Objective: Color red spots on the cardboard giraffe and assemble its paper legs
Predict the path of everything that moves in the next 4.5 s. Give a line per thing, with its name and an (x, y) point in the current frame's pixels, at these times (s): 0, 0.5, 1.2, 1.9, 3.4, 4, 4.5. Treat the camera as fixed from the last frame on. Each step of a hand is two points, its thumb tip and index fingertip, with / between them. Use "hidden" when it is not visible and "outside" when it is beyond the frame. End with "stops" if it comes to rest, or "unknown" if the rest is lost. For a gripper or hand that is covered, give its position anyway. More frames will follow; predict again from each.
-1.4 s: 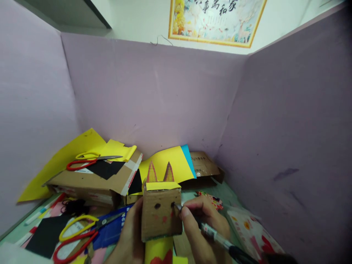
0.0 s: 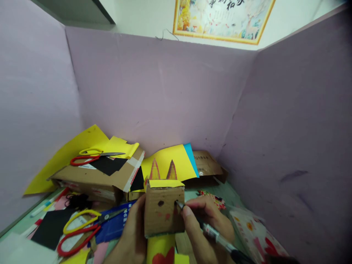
left hand: (157, 192)/(168, 195) (155, 196)/(170, 195) (157, 193)/(170, 196) (156, 193)/(170, 194) (156, 193)/(169, 195) (155, 194)/(167, 196) (157, 200)/(167, 199)

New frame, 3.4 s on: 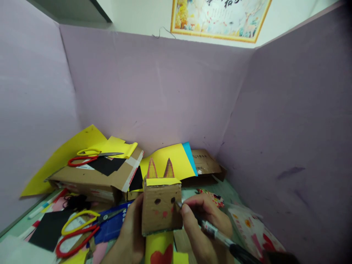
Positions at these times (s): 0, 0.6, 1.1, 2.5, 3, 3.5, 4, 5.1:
black marker pen: (215, 232) (213, 233) (214, 235) (199, 238) (199, 240) (200, 236) (202, 235) (196, 236)
right hand: (186, 202)/(183, 212) (185, 204)/(182, 213) (186, 206)/(183, 214) (177, 213)/(174, 221) (176, 214)/(173, 222) (178, 211)/(176, 219) (179, 209)/(177, 217) (173, 213)/(171, 218)

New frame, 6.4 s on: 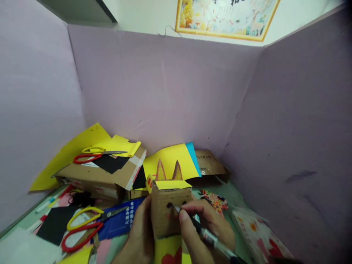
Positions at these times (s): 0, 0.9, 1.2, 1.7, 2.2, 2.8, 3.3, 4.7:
cardboard giraffe with yellow spotted body: (168, 215) (167, 215) (168, 215) (167, 215) (163, 211) (163, 212) (164, 212) (170, 226)
black marker pen: (207, 235) (206, 238) (204, 237) (206, 236) (252, 232) (222, 240) (218, 238) outside
left hand: (162, 194)/(170, 192) (163, 195)/(171, 191) (162, 196)/(168, 190) (164, 198)/(170, 191) (160, 195)/(166, 195) (159, 201)/(163, 196) (161, 202)/(164, 196) (161, 198)/(169, 204)
right hand: (183, 208)/(180, 214) (181, 211)/(179, 219) (181, 211)/(177, 218) (182, 210)/(178, 217) (217, 199)/(216, 197) (192, 207)/(188, 212) (190, 207)/(186, 210) (209, 248)/(191, 232)

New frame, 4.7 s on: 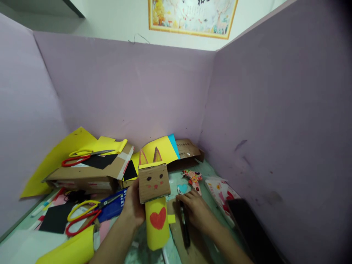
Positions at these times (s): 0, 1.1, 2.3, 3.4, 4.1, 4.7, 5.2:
cardboard giraffe with yellow spotted body: (155, 194) (160, 197) (170, 188) (150, 178) (152, 182) stops
yellow paper-covered tube leg: (70, 249) (70, 249) (70, 249) (77, 231) (109, 228) (105, 231) (105, 225)
left hand: (147, 177)/(153, 179) (153, 182)/(161, 182) (108, 227)/(103, 211) (83, 247)/(82, 212) (110, 232)/(103, 208) (109, 233)/(102, 207) (109, 226)/(104, 207)
right hand: (187, 207)/(174, 200) (166, 225)/(175, 190) (191, 208)/(186, 182) (164, 193)/(165, 171) unknown

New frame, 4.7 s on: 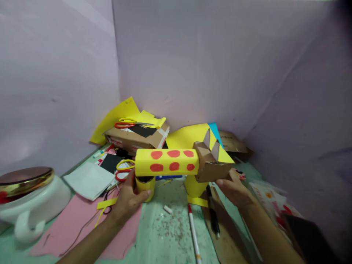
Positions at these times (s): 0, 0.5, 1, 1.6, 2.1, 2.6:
red marker with white barrel: (194, 235) (194, 235) (194, 235) (194, 235) (196, 239) (192, 226)
left hand: (153, 188)/(145, 167) (154, 183)/(147, 168) (156, 188)/(146, 170) (134, 197)/(129, 199) (160, 210)/(168, 213) (169, 208)/(171, 213)
right hand: (218, 179)/(211, 168) (212, 175)/(208, 157) (212, 183)/(205, 160) (223, 183)/(224, 173) (195, 227)/(196, 231) (197, 232)/(190, 227)

